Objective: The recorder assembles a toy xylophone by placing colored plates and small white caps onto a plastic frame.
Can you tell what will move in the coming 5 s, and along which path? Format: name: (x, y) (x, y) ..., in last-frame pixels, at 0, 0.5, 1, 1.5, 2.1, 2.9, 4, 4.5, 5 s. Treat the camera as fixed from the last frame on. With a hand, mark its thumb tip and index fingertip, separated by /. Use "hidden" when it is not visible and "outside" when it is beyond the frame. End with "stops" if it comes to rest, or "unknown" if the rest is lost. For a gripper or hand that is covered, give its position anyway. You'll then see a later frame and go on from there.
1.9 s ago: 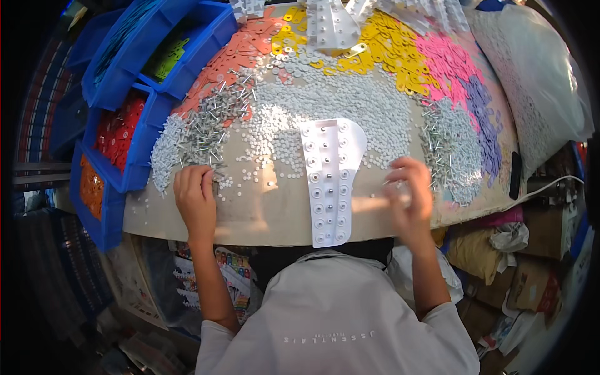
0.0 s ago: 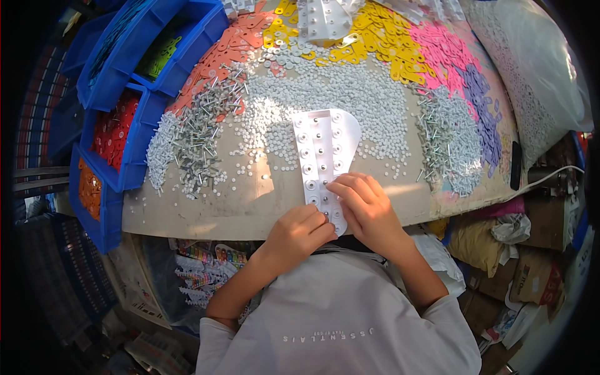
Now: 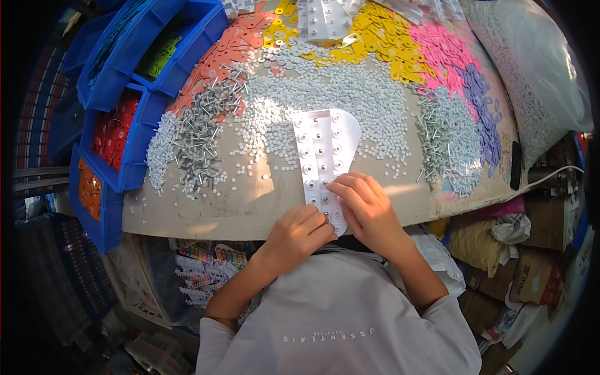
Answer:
left hand: (332, 242)/(325, 233) (267, 104)/(267, 97) (293, 71)/(291, 69) (296, 69)/(296, 68) (309, 127)/(309, 124) (308, 128)/(306, 125) (276, 67)/(275, 64) (293, 98)/(291, 92) (313, 143)/(311, 137)
right hand: (346, 202)/(334, 187) (358, 159)/(355, 143) (335, 58)/(334, 53) (330, 57)/(336, 55) (346, 125)/(348, 122) (353, 119)/(349, 114) (342, 101)/(341, 96) (348, 139)/(348, 134) (347, 140)/(345, 133)

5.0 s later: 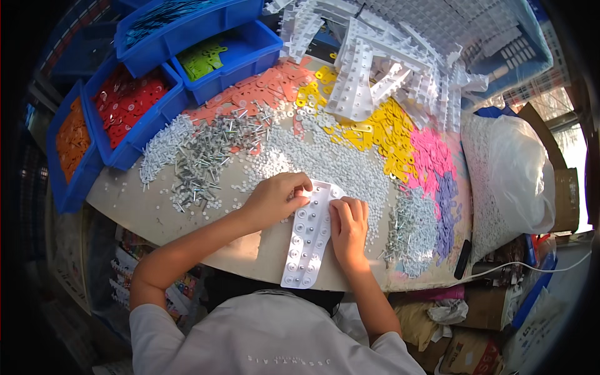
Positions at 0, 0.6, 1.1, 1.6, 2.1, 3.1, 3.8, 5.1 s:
white plastic xylophone frame: (352, 85) (352, 85) (352, 85) (352, 85) (352, 85) (324, 65) stops
left hand: (306, 203)/(305, 198) (305, 206)/(304, 199) (305, 203)/(305, 200) (302, 196)/(301, 194) (284, 140)/(291, 132) (313, 92)/(326, 87) (319, 96)/(319, 95) (303, 218)/(301, 214)
right hand: (332, 210)/(334, 204) (333, 209)/(334, 205) (334, 208)/(335, 205) (338, 208)/(339, 205) (351, 135)/(349, 126) (343, 113)/(343, 110) (335, 106)/(334, 101) (335, 225)/(337, 223)

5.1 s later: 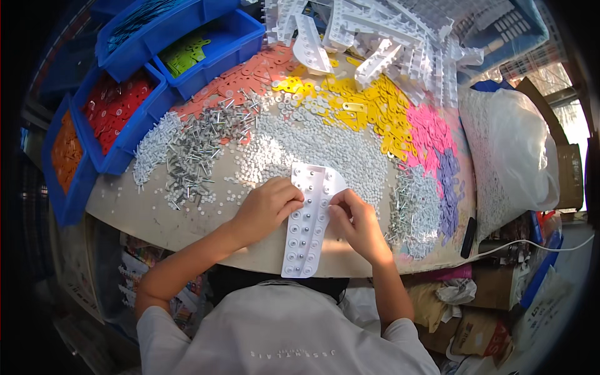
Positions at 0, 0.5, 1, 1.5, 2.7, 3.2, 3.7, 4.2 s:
left hand: (300, 205)/(297, 200) (299, 206)/(296, 200) (306, 144)/(302, 141) (308, 118)/(310, 115) (296, 219)/(298, 214) (295, 218)/(293, 213) (284, 197)/(285, 194) (288, 100)/(287, 98)
right hand: (333, 210)/(336, 208) (326, 205)/(332, 202) (328, 209)/(328, 203) (357, 201)/(359, 196) (326, 219)/(326, 215) (326, 220)/(327, 217) (344, 121)/(342, 115) (329, 106)/(329, 104)

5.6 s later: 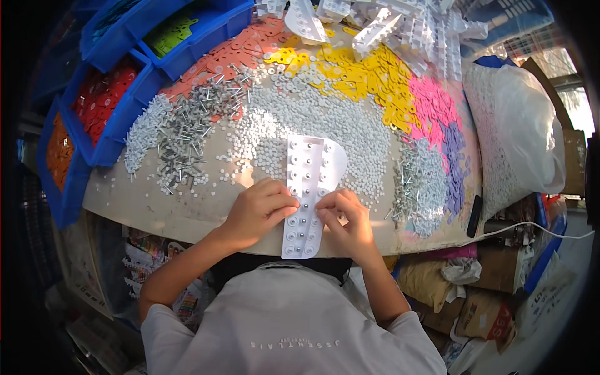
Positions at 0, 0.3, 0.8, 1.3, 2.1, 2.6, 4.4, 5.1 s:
left hand: (292, 212)/(295, 206) (292, 210)/(293, 202) (292, 202)/(295, 192) (292, 85)/(291, 81) (293, 155)/(296, 149) (289, 234)/(292, 228) (298, 91)/(291, 84) (289, 232)/(291, 226)
right hand: (323, 211)/(323, 207) (320, 211)/(325, 208) (327, 207)/(331, 205) (345, 121)/(346, 118) (327, 103)/(326, 98) (331, 220)/(329, 214) (311, 92)/(310, 84) (324, 199)/(323, 192)

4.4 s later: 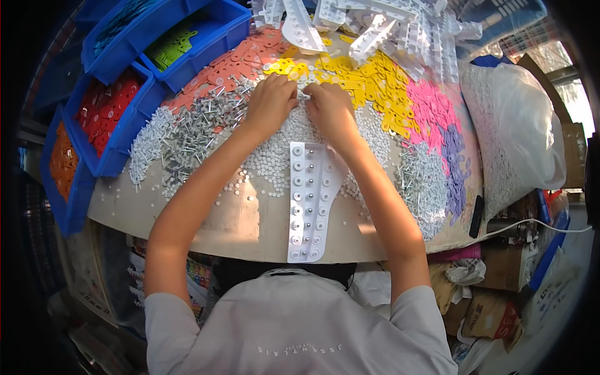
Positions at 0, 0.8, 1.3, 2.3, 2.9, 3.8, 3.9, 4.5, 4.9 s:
left hand: (298, 101)/(291, 94) (293, 240)/(294, 233) (298, 242)/(295, 237) (299, 95)/(301, 90) (294, 130)/(293, 121) (296, 255)/(294, 252) (297, 255)/(295, 252) (297, 257)/(299, 248) (299, 255)/(302, 243)
right hand: (311, 102)/(309, 94) (326, 207)/(325, 200) (321, 243)/(321, 238) (335, 90)/(333, 85) (346, 120)/(346, 115) (318, 256)/(321, 251) stops

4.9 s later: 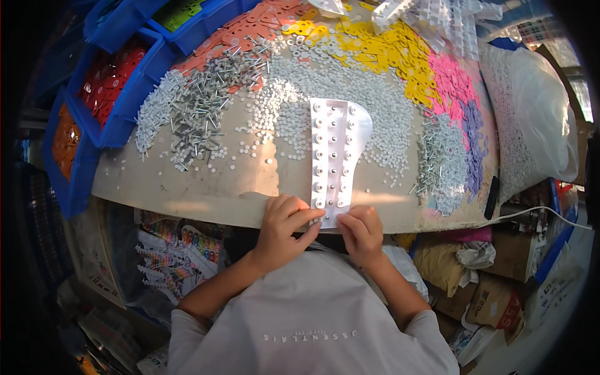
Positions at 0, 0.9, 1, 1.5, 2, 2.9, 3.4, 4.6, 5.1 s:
white plastic xylophone frame with metal pins: (335, 159) (336, 152) (336, 152) (336, 152) (336, 152) (336, 152) (336, 152) (347, 164) (348, 163)
red xylophone plate: hidden hidden hidden hidden (114, 64) (363, 114) (324, 126) (327, 127) (329, 128)
orange xylophone plate: hidden hidden hidden (83, 165) (76, 155) (61, 154) (273, 122) (317, 105) (325, 113)
left hand: (317, 225)/(321, 212) (87, 151)/(83, 156) (95, 153)/(91, 155) (80, 154)/(76, 146) (77, 147)/(78, 145) (56, 150)/(58, 146) (267, 119)/(266, 121) (315, 105)/(311, 101) (319, 110)/(316, 97)
right hand: (339, 222)/(342, 216) (166, 91)/(162, 78) (139, 87)/(142, 77) (134, 94)/(135, 82) (118, 66)/(121, 65) (360, 115)/(362, 104) (330, 122)/(331, 121) (326, 126)/(345, 97) (325, 127)/(354, 93)

